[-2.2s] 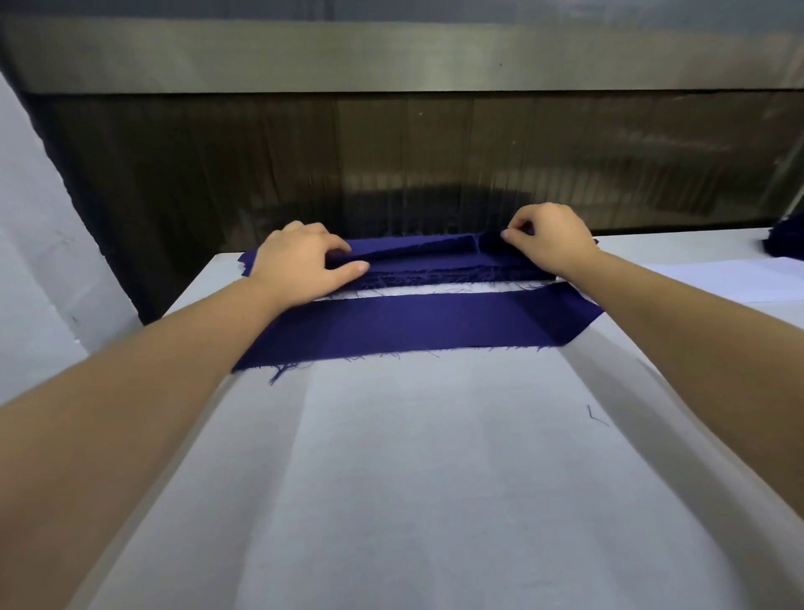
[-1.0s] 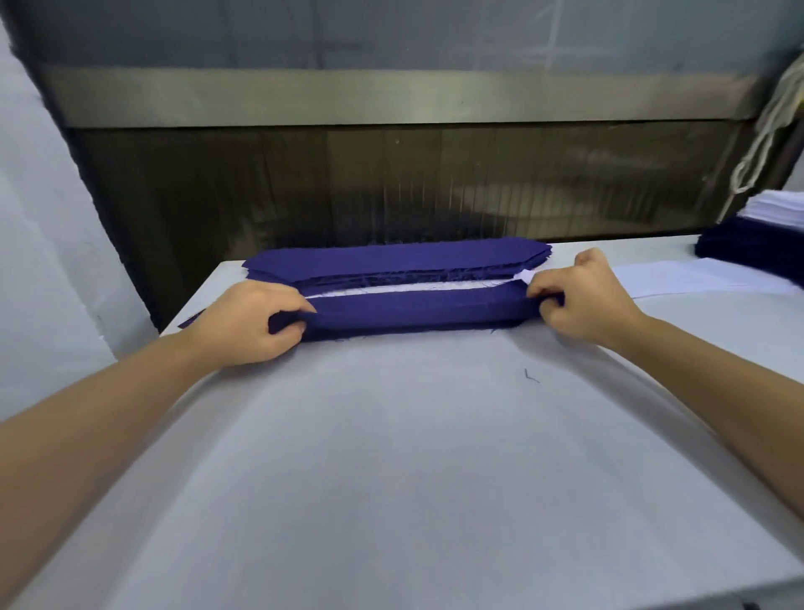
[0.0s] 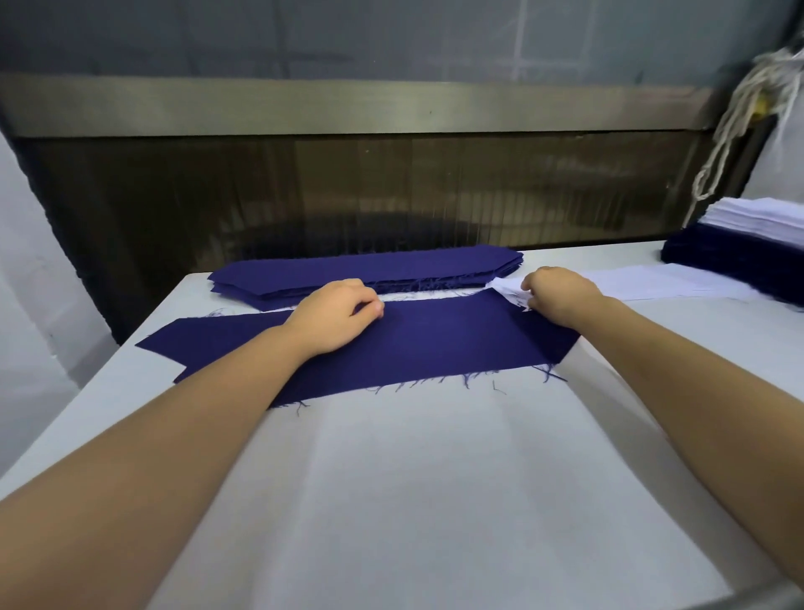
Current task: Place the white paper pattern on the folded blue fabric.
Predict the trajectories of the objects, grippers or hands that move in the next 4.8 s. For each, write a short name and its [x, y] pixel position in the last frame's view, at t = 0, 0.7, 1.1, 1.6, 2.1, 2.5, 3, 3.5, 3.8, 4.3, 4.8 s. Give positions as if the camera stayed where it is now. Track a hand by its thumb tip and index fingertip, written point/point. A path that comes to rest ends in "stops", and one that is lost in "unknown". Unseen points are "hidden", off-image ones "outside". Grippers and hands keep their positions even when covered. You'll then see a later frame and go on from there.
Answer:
white paper pattern strip: hidden hidden hidden hidden [596, 277] [622, 277] [604, 264] [542, 266] [470, 279] [384, 314] [377, 342]
left hand: [378, 301]/[380, 312] [417, 302]/[416, 305] [425, 303]/[427, 306] [444, 293]/[448, 280] [520, 246]/[529, 248] [514, 234]/[514, 255] [493, 236]/[502, 233] [413, 254]/[424, 245] [345, 271]/[355, 262] [258, 299]/[264, 297] [233, 337]/[237, 326]
right hand: [541, 296]/[533, 289] [538, 281]/[530, 281] [520, 278]/[524, 296] [532, 272]/[524, 281] [523, 256]/[520, 262] [528, 261]/[525, 249] [554, 279]/[566, 243] [578, 274]/[575, 251] [571, 287]/[561, 271] [535, 292]/[523, 286] [539, 299]/[530, 309]

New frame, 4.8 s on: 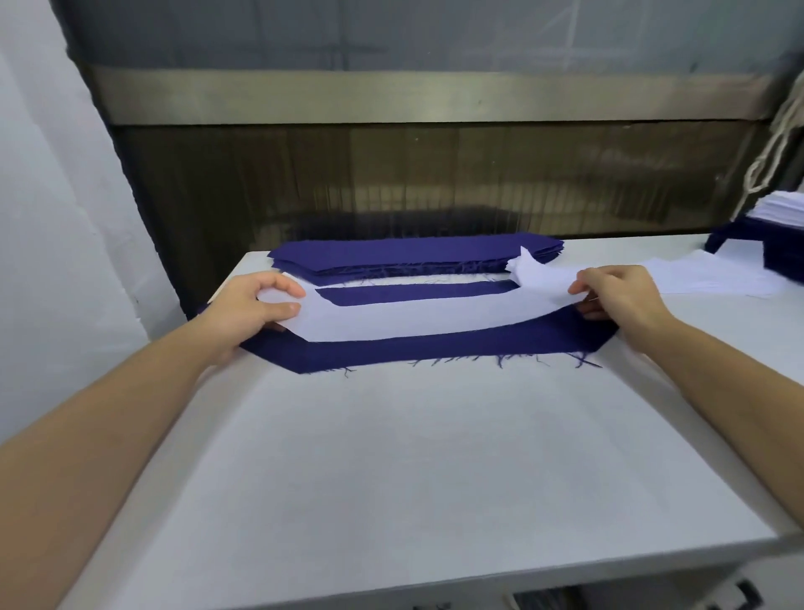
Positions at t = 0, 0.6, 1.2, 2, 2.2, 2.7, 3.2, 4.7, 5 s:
white paper pattern strip: [425, 317] [425, 331] [429, 332] [427, 334] [428, 333] [427, 335] [421, 346] stops
thin stack of white paper patterns: [666, 277] [666, 277] [666, 277] [666, 277] [666, 277] [666, 277] [655, 276] [647, 274] [650, 271]
left hand: [298, 305]/[302, 296] [290, 324]/[301, 310] [290, 331]/[296, 322] [287, 342]/[299, 333] [286, 340]/[299, 331] [287, 340]/[303, 332] [333, 300]/[335, 304] [515, 254]/[535, 245] [516, 220]/[527, 244]
right hand: [581, 282]/[572, 292] [586, 304]/[574, 309] [571, 314]/[563, 305] [582, 320]/[566, 310] [584, 318]/[566, 309] [583, 307]/[578, 313] [549, 282]/[554, 262] [534, 248]/[535, 249] [537, 245]/[533, 241]

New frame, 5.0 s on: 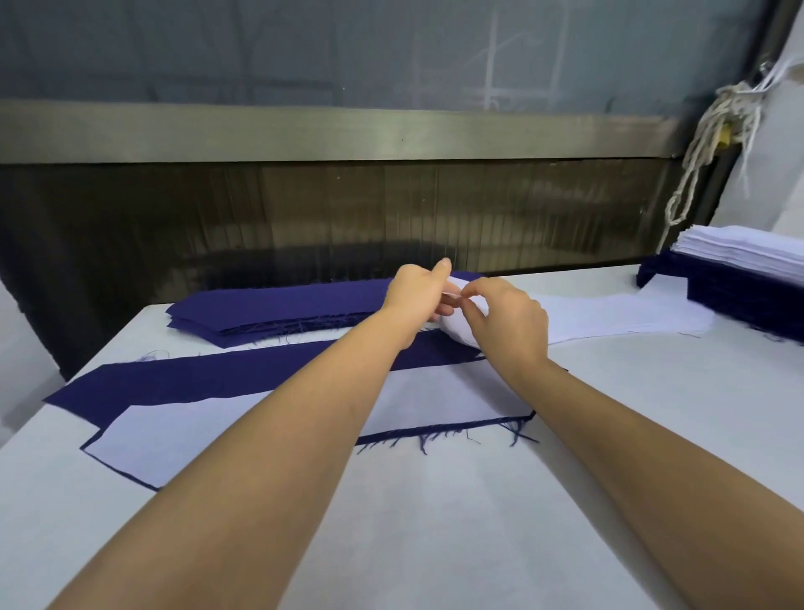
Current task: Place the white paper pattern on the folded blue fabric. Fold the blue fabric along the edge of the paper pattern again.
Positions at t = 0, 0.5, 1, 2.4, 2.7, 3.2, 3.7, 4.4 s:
white paper pattern strip: [565, 314] [484, 312] [371, 320] [343, 399] [342, 399] [344, 406] [348, 405] [341, 413]
left hand: [443, 265]/[457, 291] [376, 298]/[380, 290] [242, 326]/[250, 324] [169, 422]/[167, 412] [162, 423]/[165, 413] [164, 434]/[169, 420] [163, 435]/[173, 417] [172, 390]/[180, 391]
right hand: [467, 292]/[464, 287] [515, 310]/[507, 295] [511, 312]/[496, 312] [496, 368]/[487, 362] [506, 364]/[487, 355] [518, 368]/[485, 361] [518, 369]/[487, 366] [500, 324]/[503, 329]

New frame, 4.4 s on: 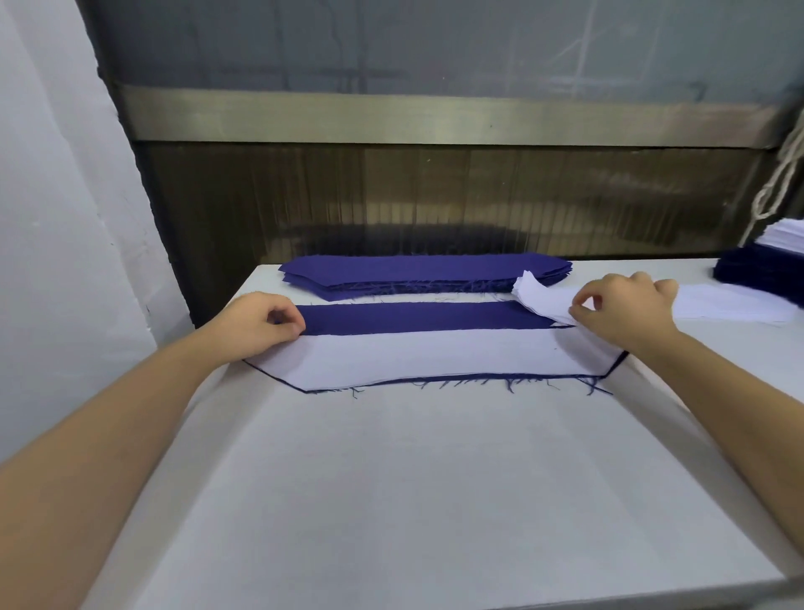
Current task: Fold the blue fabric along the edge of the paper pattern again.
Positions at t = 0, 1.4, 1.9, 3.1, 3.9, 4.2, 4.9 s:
blue fabric piece: [425, 267] [420, 258] [429, 246] [427, 339] [432, 353] stops
left hand: [299, 326]/[305, 327] [356, 261]/[359, 260] [333, 239]/[328, 241] [279, 314]/[290, 304] [281, 357]/[297, 341] [277, 343]/[294, 338] [274, 351]/[290, 342]
right hand: [575, 297]/[577, 303] [492, 242]/[479, 239] [540, 231]/[518, 225] [580, 319]/[564, 314] [603, 328]/[573, 327] [623, 322]/[581, 318] [624, 322]/[582, 318]

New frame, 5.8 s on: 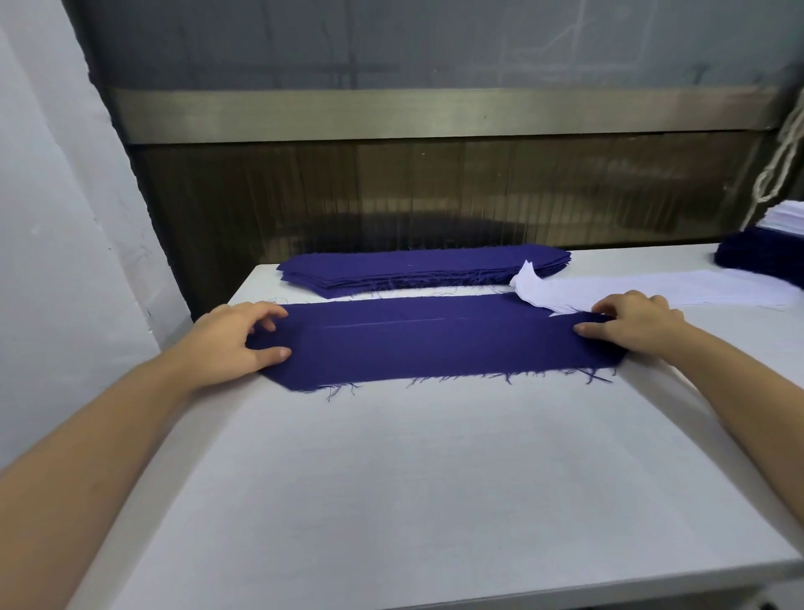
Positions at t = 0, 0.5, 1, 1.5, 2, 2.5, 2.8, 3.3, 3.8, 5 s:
blue fabric piece: [433, 348] [432, 344] [415, 291] [391, 309] [381, 311] [382, 312] [386, 313] [389, 311] [396, 308] [396, 308]
left hand: [288, 351]/[288, 316] [283, 339]/[291, 323] [266, 288]/[268, 270] [253, 299]/[253, 278] [234, 295]/[232, 272] [233, 300]/[234, 278] [241, 300]/[244, 277] [259, 310]/[268, 286] [342, 266]/[343, 250] [358, 256]/[356, 252]
right hand: [575, 325]/[591, 316] [577, 316]/[586, 314] [568, 266]/[565, 258] [523, 272]/[514, 269] [517, 269]/[508, 263] [519, 279]/[514, 273] [528, 290]/[528, 270] [525, 277]/[518, 257] [467, 261]/[461, 261] [438, 260]/[444, 257]

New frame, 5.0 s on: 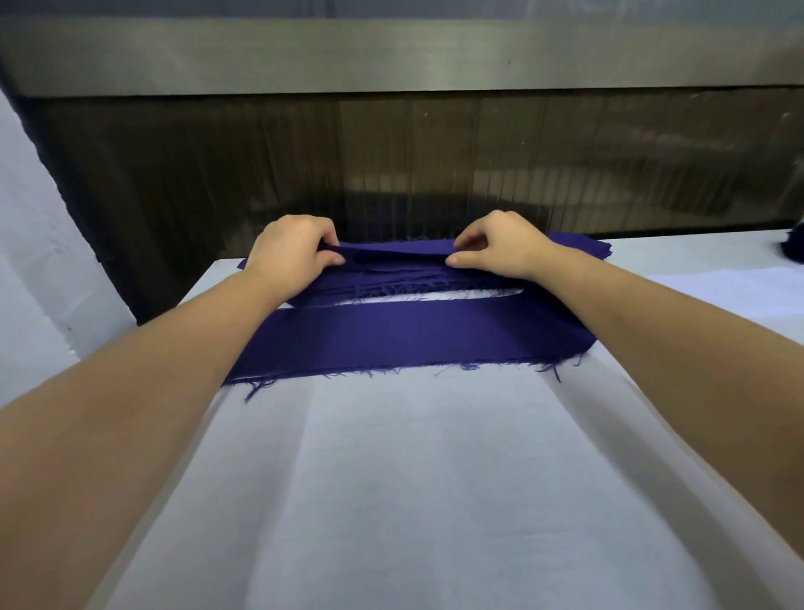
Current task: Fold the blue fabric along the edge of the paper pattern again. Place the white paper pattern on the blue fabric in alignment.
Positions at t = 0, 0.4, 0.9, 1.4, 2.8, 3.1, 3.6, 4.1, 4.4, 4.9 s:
blue fabric piece: [415, 248] [416, 248] [424, 236] [435, 283] [457, 413] stops
left hand: [341, 251]/[338, 245] [332, 238]/[337, 234] [316, 247]/[323, 237] [287, 308]/[301, 292] [328, 425]/[339, 413] [393, 349]/[400, 352] [531, 309]/[530, 315] [582, 289]/[567, 297] [544, 287]/[536, 274] [588, 270]/[597, 243]
right hand: [446, 257]/[452, 250] [504, 240]/[488, 233] [562, 218]/[535, 204] [612, 273]/[575, 262] [634, 347]/[635, 364] [621, 326]/[615, 289] [617, 304]/[611, 296] [644, 272]/[637, 281] [637, 286]/[633, 299] [622, 271]/[607, 275]

